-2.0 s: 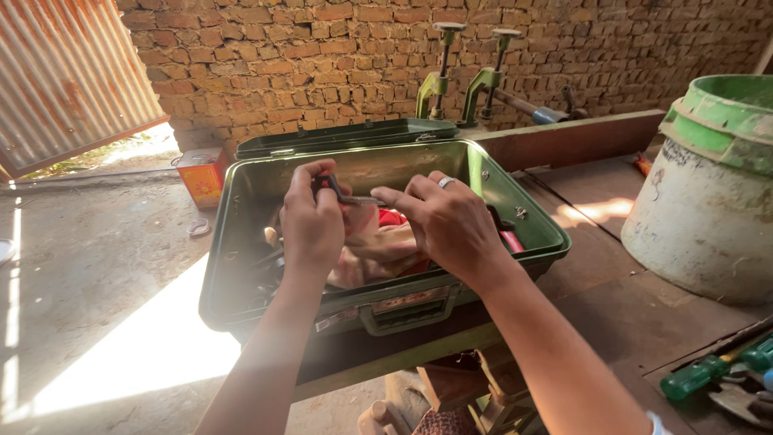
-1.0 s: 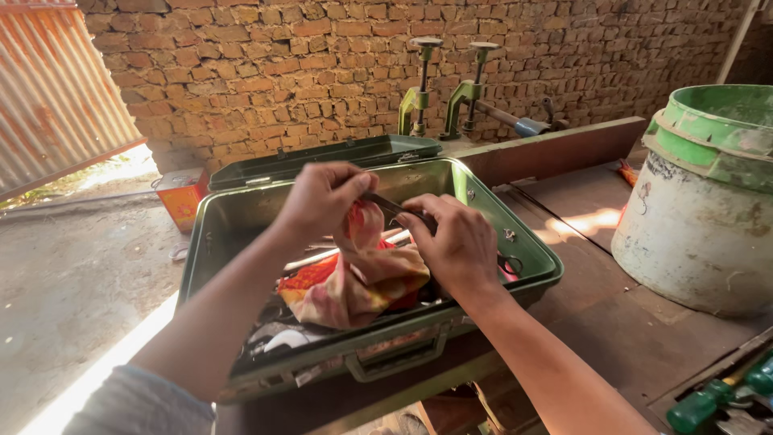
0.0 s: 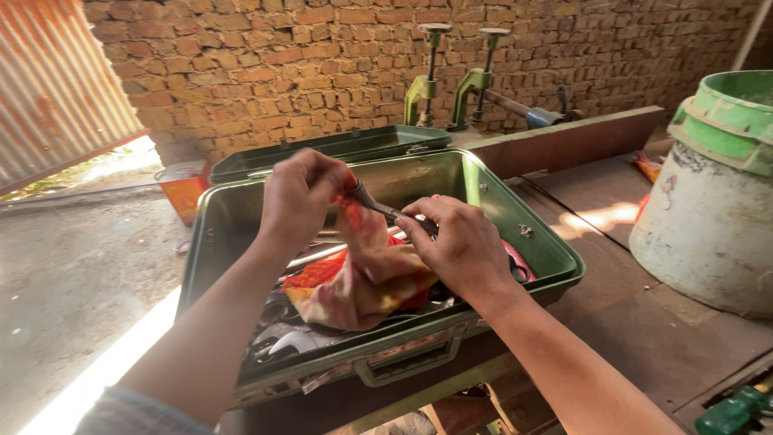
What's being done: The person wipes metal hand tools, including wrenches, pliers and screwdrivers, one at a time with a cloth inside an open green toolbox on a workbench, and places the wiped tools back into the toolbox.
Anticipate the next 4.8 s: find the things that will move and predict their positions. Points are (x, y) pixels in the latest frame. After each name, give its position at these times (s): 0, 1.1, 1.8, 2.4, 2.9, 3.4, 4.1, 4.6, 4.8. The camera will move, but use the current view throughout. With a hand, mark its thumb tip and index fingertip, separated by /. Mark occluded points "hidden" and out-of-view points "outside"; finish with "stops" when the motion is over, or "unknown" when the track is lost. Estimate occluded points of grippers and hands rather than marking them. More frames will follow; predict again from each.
red and cream patterned cloth: (362, 275) (364, 242) (349, 247) (338, 253) (345, 271) (341, 274) (360, 288) (373, 282) (344, 268)
dark offset ring wrench: (429, 227) (430, 217) (411, 238) (406, 229) (431, 216) (424, 236) (412, 223) (419, 220) (408, 211)
left hand: (339, 169)/(340, 173) (362, 191)/(359, 180) (354, 174)/(336, 189) (321, 168)/(321, 181) (362, 182)/(365, 163) (338, 204)/(342, 185) (386, 216)/(370, 212) (384, 212)/(395, 201) (340, 188)/(344, 190)
right hand: (402, 222)/(410, 217) (409, 217)/(423, 211) (388, 234)/(405, 231) (386, 224)/(408, 224) (409, 211)/(425, 208) (394, 233)/(407, 229) (406, 221)/(415, 220) (406, 217)/(419, 218) (416, 216)/(432, 217)

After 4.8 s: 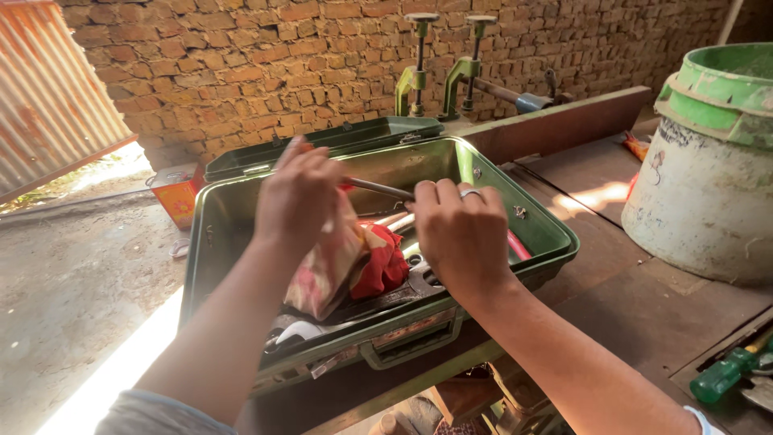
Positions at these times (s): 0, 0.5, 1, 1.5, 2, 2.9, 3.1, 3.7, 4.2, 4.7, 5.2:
red and cream patterned cloth: (344, 256) (362, 267) (374, 268) (367, 264) (393, 246) (398, 262) (406, 264) (389, 261) stops
dark offset ring wrench: (405, 196) (377, 187) (365, 204) (362, 193) (385, 210) (347, 239) (361, 229) (347, 246) (336, 241) (346, 227) (328, 222)
left hand: (337, 177)/(341, 179) (388, 185)/(374, 187) (382, 219)/(373, 213) (387, 195)/(360, 190) (381, 211)/(346, 230) (361, 229)/(326, 261) (370, 219)/(332, 246) (365, 243)/(331, 278) (358, 245)/(317, 257) (353, 230)/(344, 223) (341, 225)/(328, 222)
right hand: (412, 200)/(429, 201) (404, 195)/(424, 197) (394, 198)/(404, 199) (436, 172)/(432, 177) (493, 172)/(489, 171) (472, 167)/(454, 173) (470, 163)/(454, 174) (440, 179)/(424, 204) (422, 189)/(420, 197) (445, 191)/(417, 186) (438, 186)/(434, 173)

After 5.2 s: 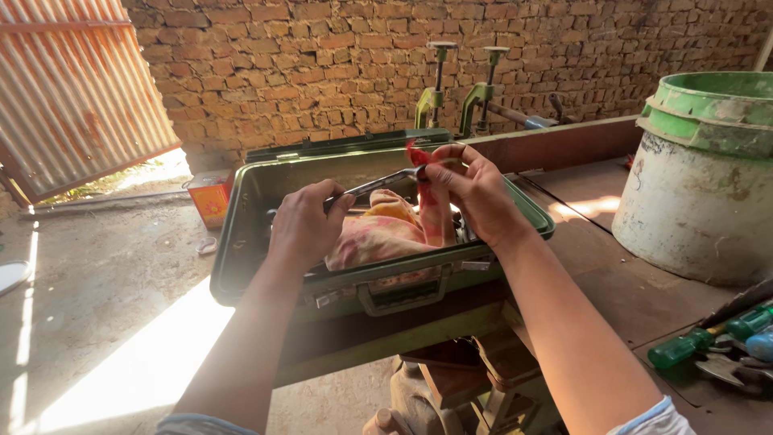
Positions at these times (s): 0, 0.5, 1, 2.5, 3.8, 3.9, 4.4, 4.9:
dark offset ring wrench: (342, 197) (352, 212) (356, 216) (352, 206) (346, 208) (348, 206) (352, 213) (333, 196)
left hand: (353, 199)/(343, 198) (376, 216)/(348, 223) (382, 216)/(357, 238) (372, 209)/(356, 221) (363, 204)/(348, 228) (364, 204)/(346, 229) (369, 208)/(351, 240) (352, 193)/(331, 214)
right hand: (435, 168)/(433, 158) (443, 166)/(429, 168) (436, 167)/(429, 165) (437, 182)/(426, 175) (412, 193)/(414, 183) (414, 188)/(411, 176) (428, 181)/(432, 173) (423, 183)/(402, 164)

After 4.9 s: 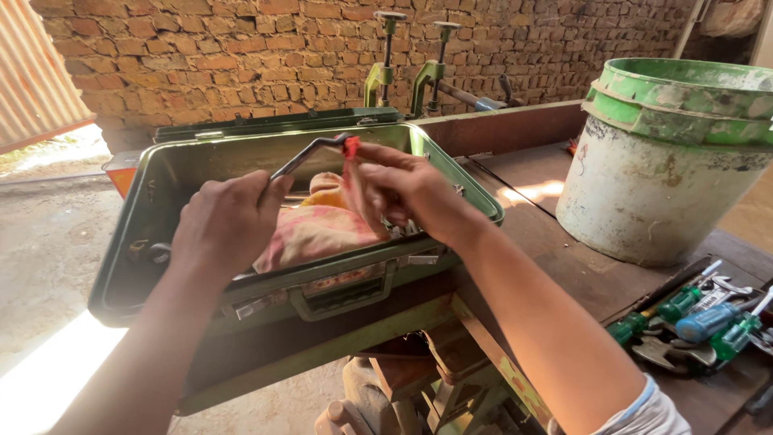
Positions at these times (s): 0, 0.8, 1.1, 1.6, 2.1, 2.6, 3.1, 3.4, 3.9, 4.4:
dark offset ring wrench: (266, 184) (288, 204) (286, 202) (283, 206) (277, 207) (273, 204) (269, 203) (266, 197) (269, 197) (274, 208)
left hand: (287, 180)/(265, 204) (311, 201)/(293, 233) (312, 196)/(286, 222) (311, 200)/(284, 227) (311, 200)/(283, 216) (308, 205)/(281, 212) (321, 217)/(290, 208) (317, 209)/(283, 205) (322, 206)/(288, 203) (332, 210)/(287, 216)
right hand: (367, 169)/(344, 148) (378, 170)/(365, 158) (383, 176)/(371, 169) (378, 176)/(361, 165) (376, 184)/(360, 172) (375, 184)/(369, 180) (370, 180)/(371, 185) (367, 196)/(366, 192) (369, 186)/(374, 184) (390, 161)/(386, 165)

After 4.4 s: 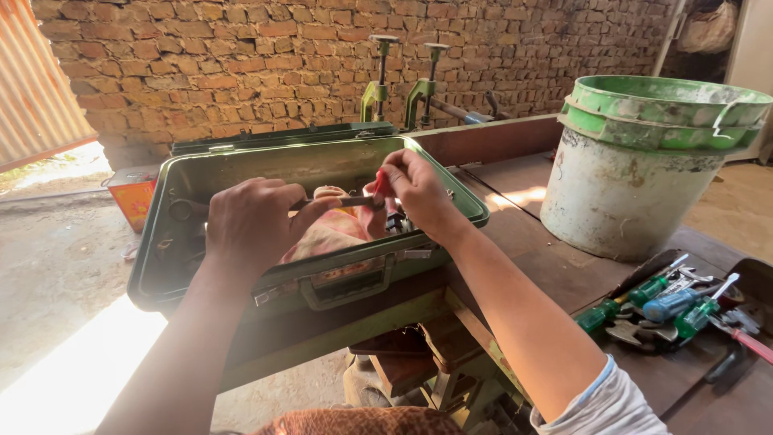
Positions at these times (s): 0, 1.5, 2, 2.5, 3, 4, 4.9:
red and cream patterned cloth: (338, 230) (353, 234) (336, 235) (347, 231) (347, 219) (353, 202) (361, 185)
dark offset ring wrench: (284, 205) (235, 127) (310, 172) (317, 157) (304, 157) stops
left hand: (335, 208)/(294, 214) (304, 126)/(262, 142) (339, 181)/(323, 197) (342, 179)/(322, 171) (331, 164)/(293, 180) (319, 174)/(271, 183) (326, 164)/(286, 182)
right hand: (387, 166)/(382, 169) (403, 166)/(397, 175) (351, 178)/(342, 137) (365, 184)/(367, 174) (379, 161)/(367, 137) (377, 160)/(371, 165) (400, 141)/(399, 98)

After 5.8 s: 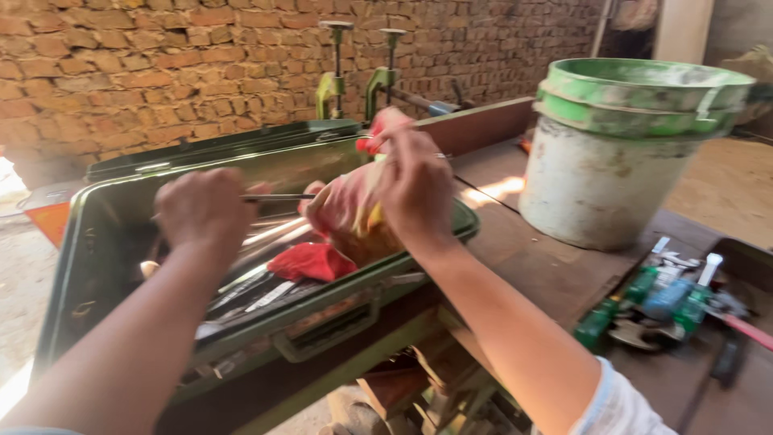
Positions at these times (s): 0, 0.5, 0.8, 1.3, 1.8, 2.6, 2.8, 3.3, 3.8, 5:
red and cream patterned cloth: (350, 215) (346, 236) (346, 236) (346, 236) (346, 236) (375, 247) (365, 230) (351, 216) (348, 229) (309, 217)
dark offset ring wrench: (278, 197) (489, 152) (579, 261) (581, 302) hidden hidden hidden hidden hidden hidden
small silver wrench: hidden hidden hidden hidden hidden hidden hidden hidden (254, 193) (194, 167)
left hand: (268, 193)/(230, 208) (427, 199)/(447, 173) (538, 269)/(551, 252) (507, 244)/(506, 235) (237, 211)/(231, 209) (260, 246)/(257, 248) (286, 271)/(271, 264) (274, 307)/(284, 264) (240, 211)/(256, 187) (218, 156)/(207, 154)
right hand: (378, 153)/(376, 133) (595, 194)/(597, 169) (669, 233)/(671, 212) (546, 242)/(541, 222) (344, 214)/(343, 185) (317, 242)/(304, 234) (329, 182)/(317, 192) (332, 158)/(329, 153) (310, 189)/(311, 189) (252, 183)/(231, 151)

